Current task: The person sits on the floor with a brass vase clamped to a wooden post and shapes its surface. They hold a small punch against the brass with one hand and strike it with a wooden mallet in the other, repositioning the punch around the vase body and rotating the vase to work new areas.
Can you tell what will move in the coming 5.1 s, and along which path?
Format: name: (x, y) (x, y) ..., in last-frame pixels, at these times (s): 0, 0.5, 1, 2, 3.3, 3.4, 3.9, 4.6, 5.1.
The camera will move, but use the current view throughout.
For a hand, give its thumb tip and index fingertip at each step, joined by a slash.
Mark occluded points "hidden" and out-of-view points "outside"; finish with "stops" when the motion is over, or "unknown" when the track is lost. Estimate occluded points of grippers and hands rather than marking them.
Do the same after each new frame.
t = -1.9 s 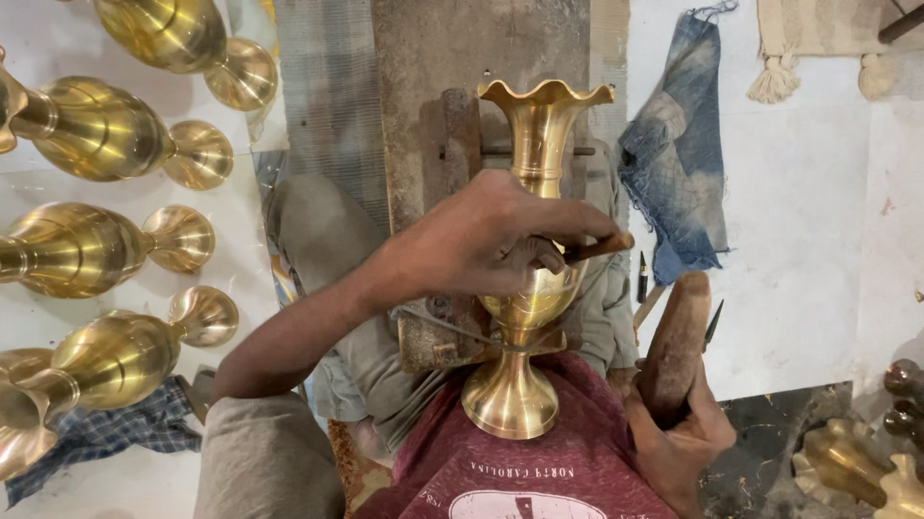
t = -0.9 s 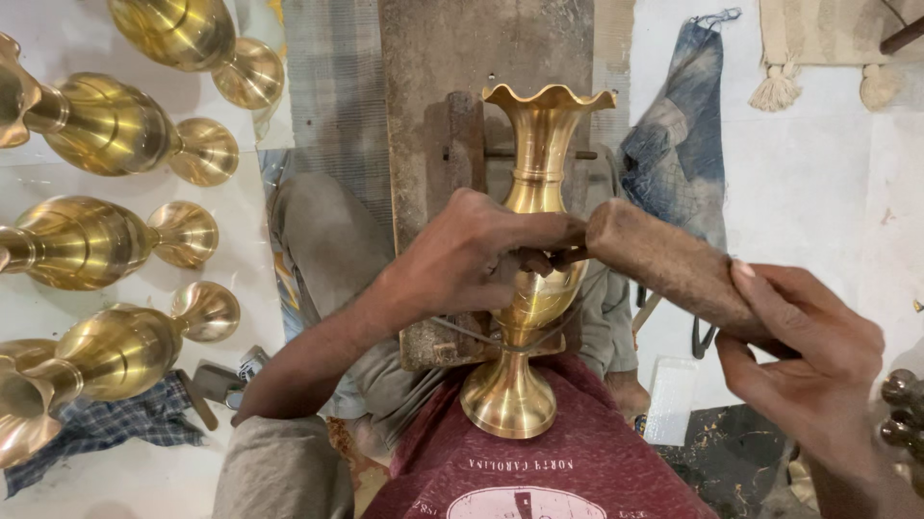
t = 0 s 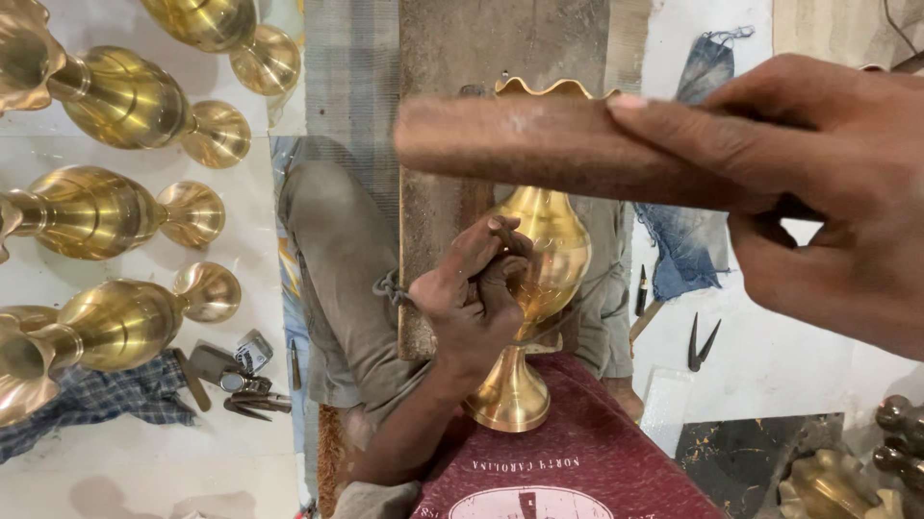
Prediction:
wooden mallet stick: (606, 156) (654, 208) (746, 311) (653, 353) (639, 225) (658, 193) (606, 207) (570, 178) (575, 224)
small metal punch: (508, 245) (534, 246) (564, 270) (547, 236) (527, 252) (533, 239) (504, 252) (482, 256) (511, 271)
left hand: (495, 249)/(497, 211) (505, 249)/(529, 221) (534, 273)/(572, 245) (518, 243)/(565, 211) (524, 271)/(530, 237) (523, 269)/(527, 223) (483, 259)/(492, 222) (484, 263)/(459, 233) (493, 265)/(486, 241)
right hand: (758, 212)/(645, 137) (764, 270)/(697, 179) (763, 381)/(806, 296) (609, 387)/(644, 354) (728, 284)/(668, 191) (737, 277)/(694, 162) (740, 250)/(629, 187) (728, 218)/(588, 136) (724, 241)/(576, 185)

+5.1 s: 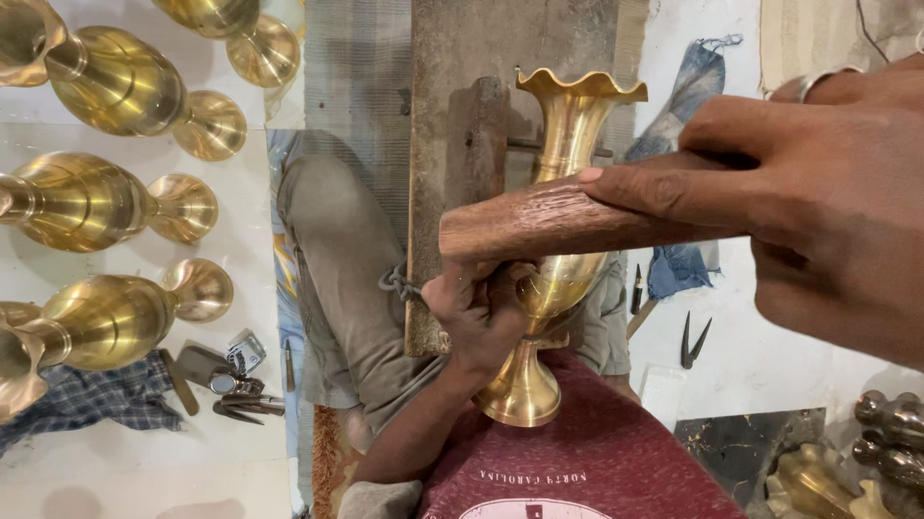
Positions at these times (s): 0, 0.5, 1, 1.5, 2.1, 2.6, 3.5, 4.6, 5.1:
wooden mallet stick: (606, 212) (657, 243) (839, 376) (729, 471) (675, 249) (597, 179) (609, 193) (584, 257) (637, 243)
small metal punch: (537, 261) (568, 277) (600, 294) (589, 339) (512, 250) (515, 253) (501, 264) hidden (551, 274)
left hand: (514, 256)/(509, 232) (513, 257)/(531, 255) (563, 292)/(603, 280) (569, 304)/(607, 330) (509, 251)/(505, 223) (507, 251)/(509, 224) (514, 272)/(491, 242) (510, 283)/(517, 273) (520, 281)/(548, 259)
right hand: (757, 227)/(609, 173) (770, 281)/(674, 216) (742, 369)/(733, 323) (683, 411)/(735, 399) (645, 308)/(687, 248) (743, 203)/(627, 148) (719, 240)/(635, 163) (711, 276)/(586, 214) (746, 311)/(688, 215)

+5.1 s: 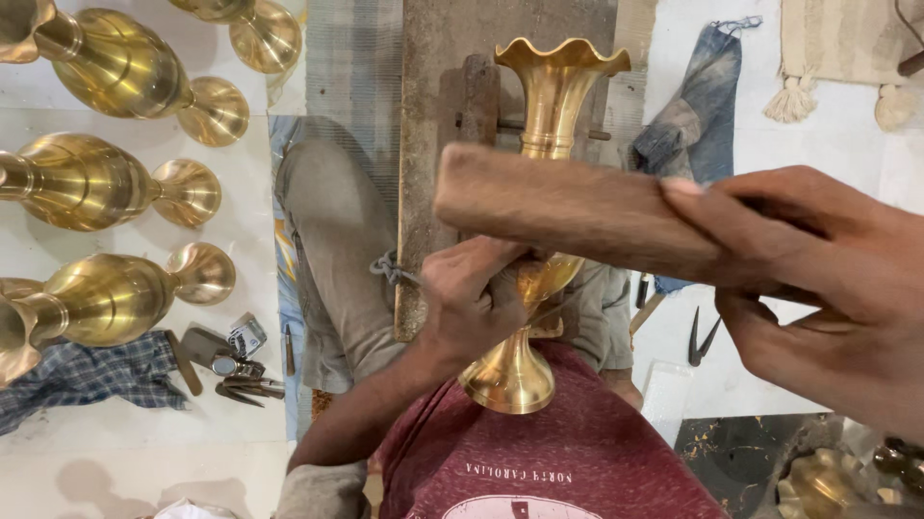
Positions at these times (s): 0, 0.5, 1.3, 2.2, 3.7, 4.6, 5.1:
wooden mallet stick: (614, 219) (683, 296) (674, 386) (510, 214) (630, 296) (644, 332) (617, 236)
small metal punch: (531, 255) (575, 269) (521, 233) hidden (607, 307) (599, 295) (520, 260)
left hand: (500, 262)/(528, 239) (562, 287)/(589, 248) (511, 216)/(533, 207) (477, 262)/(470, 229) (569, 264)/(625, 291) (554, 266)/(604, 277) (513, 254)/(514, 233)
right hand: (728, 293)/(663, 187) (701, 347)/(728, 301) (626, 383)/(650, 375) (648, 240)/(520, 184) (595, 329)/(608, 324) (638, 350)/(647, 343) (634, 297)/(648, 271)

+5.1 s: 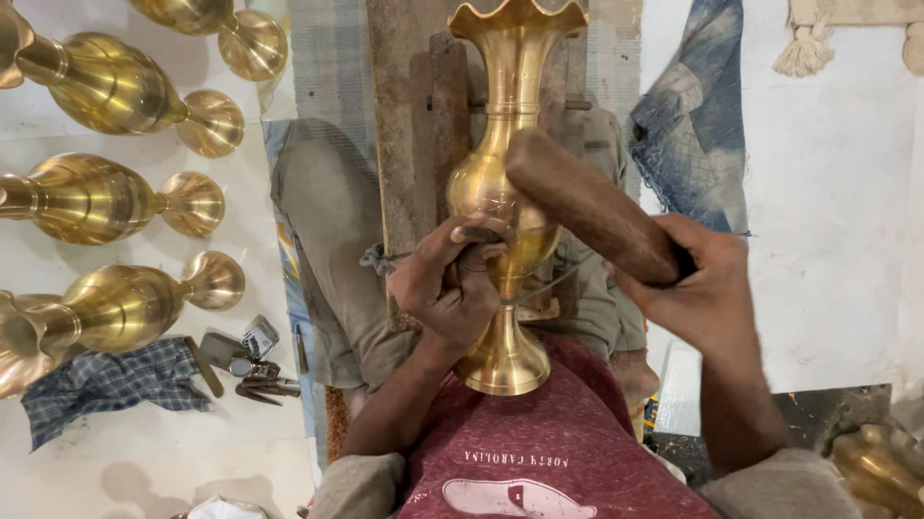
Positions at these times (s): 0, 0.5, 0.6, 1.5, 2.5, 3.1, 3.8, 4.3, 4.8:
wooden mallet stick: (595, 206) (492, 198) (550, 216) (640, 317) (608, 366) (645, 279) (708, 340) (632, 303) (718, 257)
small metal punch: (482, 235) (516, 253) (522, 256) (578, 286) (559, 324) (579, 225) (600, 283) (592, 269) (573, 242)
brass vase with fluted rim: (507, 199) (510, 203) (508, 200) (514, 197) (512, 198) (517, 190) stops
left hand: (476, 230)/(471, 207) (475, 251)/(481, 232) (474, 248)/(487, 237) (552, 267)/(579, 262) (536, 295)/(551, 301) (537, 228)/(605, 204) (563, 229)/(601, 260) (565, 251)/(579, 257) (530, 256)/(568, 216)
right hand: (616, 268)/(629, 239) (667, 217)/(675, 171) (686, 224)/(693, 186) (626, 311)/(641, 301) (599, 306)/(601, 309) (591, 291)/(602, 289) (618, 299)/(635, 298) (622, 308)/(638, 304) (690, 285)/(697, 258)

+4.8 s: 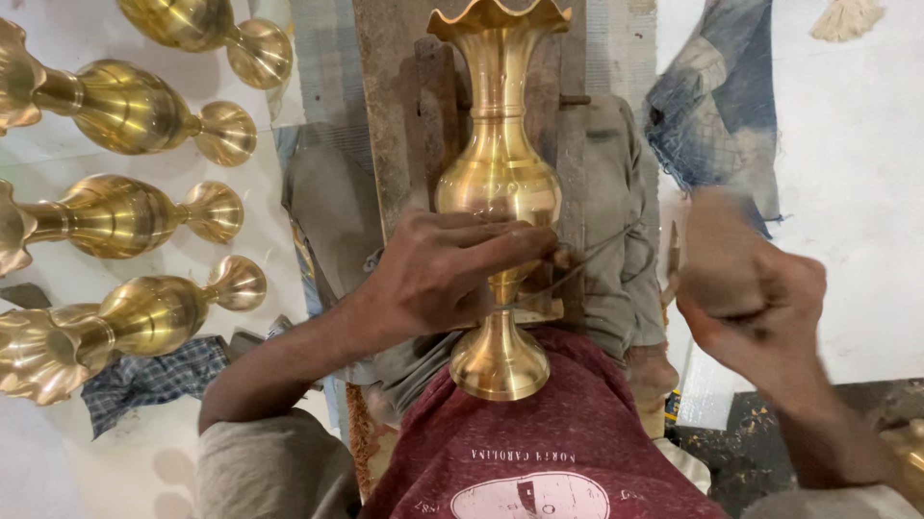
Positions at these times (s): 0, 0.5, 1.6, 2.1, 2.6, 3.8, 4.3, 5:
wooden mallet stick: (719, 262) (592, 177) (575, 220) (697, 283) (644, 337) (512, 246) (643, 236) (629, 299)
small metal punch: (554, 257) (472, 245) hidden (580, 261) (579, 300) hidden (557, 277) (558, 276)
left hand: (514, 270)/(545, 232) (463, 241)/(456, 216) (480, 271)/(504, 246) (507, 263)/(566, 241) (551, 278)/(569, 284) (462, 270)/(463, 250) (536, 305)/(559, 252) (537, 290)/(558, 263)
right hand: (690, 292)/(697, 264) (643, 259)/(645, 234) (691, 244)/(707, 221) (668, 300)/(680, 276) (627, 329)/(640, 327) (618, 293)/(593, 199) (611, 299)/(623, 286) (649, 329)/(657, 302)

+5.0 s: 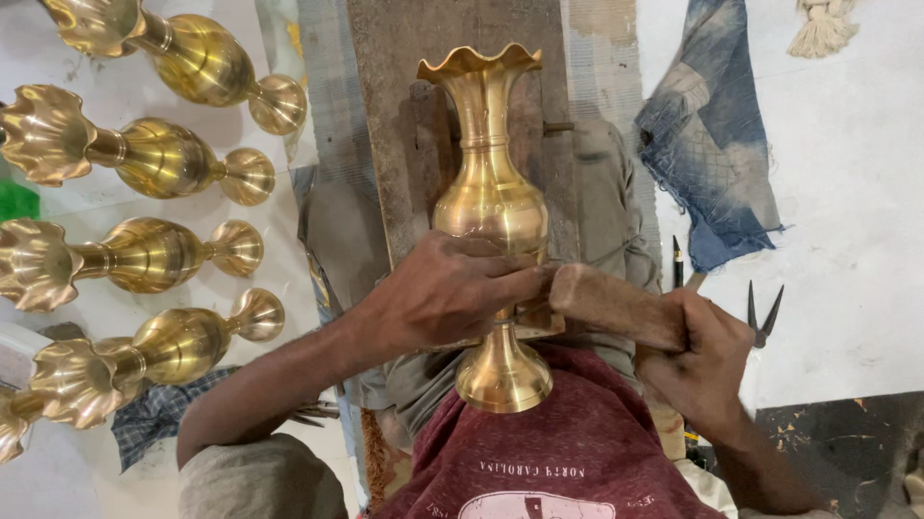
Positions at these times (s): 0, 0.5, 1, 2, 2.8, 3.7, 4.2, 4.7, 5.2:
wooden mallet stick: (621, 307) (661, 358) (613, 343) (591, 241) (556, 251) (479, 295) (610, 259) (726, 331) (628, 243)
small metal punch: (546, 285) (551, 317) (540, 314) (482, 270) hidden hidden hidden (575, 294) (498, 271)
left hand: (528, 300)/(545, 273) (515, 286)/(564, 291) (510, 281)/(551, 296) (461, 274)/(485, 247) (456, 294)/(444, 271) (497, 300)/(488, 281) (487, 302)/(505, 276) (538, 295)/(569, 274) (479, 272)/(496, 251)
right hand: (642, 334)/(647, 308) (619, 338)/(634, 332) (601, 347)/(620, 345) (674, 296)/(650, 222) (666, 285)/(550, 237) (662, 312)/(576, 249) (699, 304)/(682, 244) (639, 341)/(679, 305) (668, 308)/(688, 241)

